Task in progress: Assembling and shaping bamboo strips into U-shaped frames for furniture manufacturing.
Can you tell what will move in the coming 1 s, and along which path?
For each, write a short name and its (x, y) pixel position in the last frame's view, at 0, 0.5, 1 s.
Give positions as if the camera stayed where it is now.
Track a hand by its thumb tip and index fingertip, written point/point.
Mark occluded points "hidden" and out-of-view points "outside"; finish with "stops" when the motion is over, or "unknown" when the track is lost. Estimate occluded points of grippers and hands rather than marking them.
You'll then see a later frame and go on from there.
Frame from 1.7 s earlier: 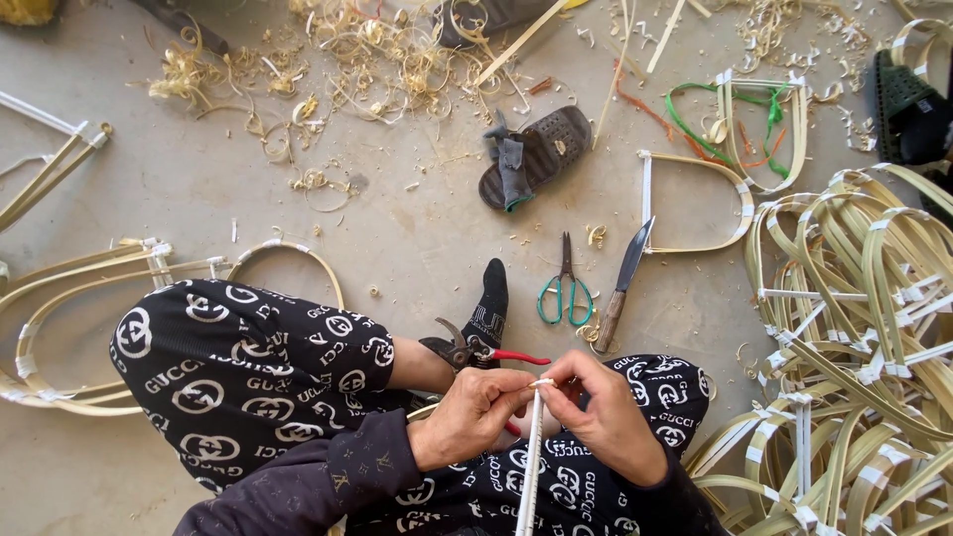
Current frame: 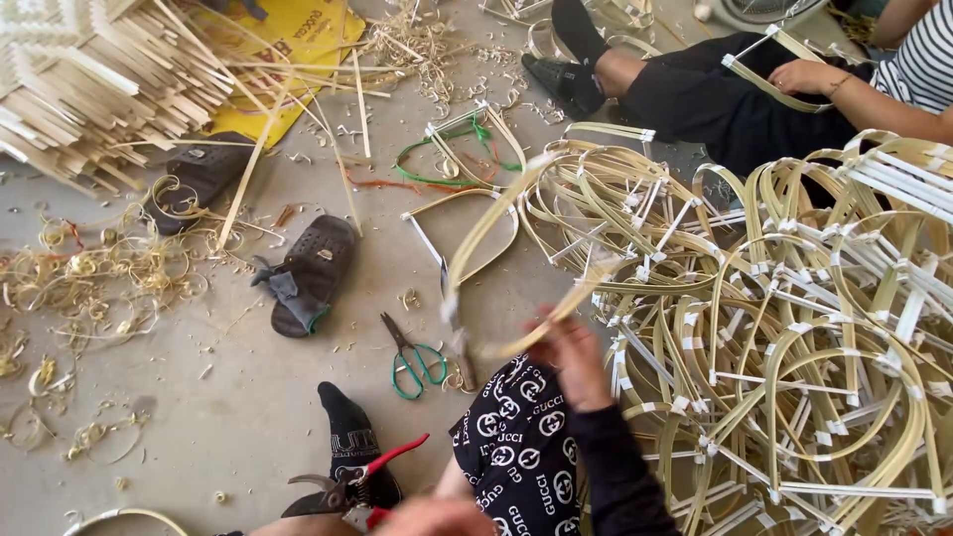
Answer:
right hand: (551, 323)/(539, 313) (443, 400)/(434, 390) (430, 412)/(423, 401)

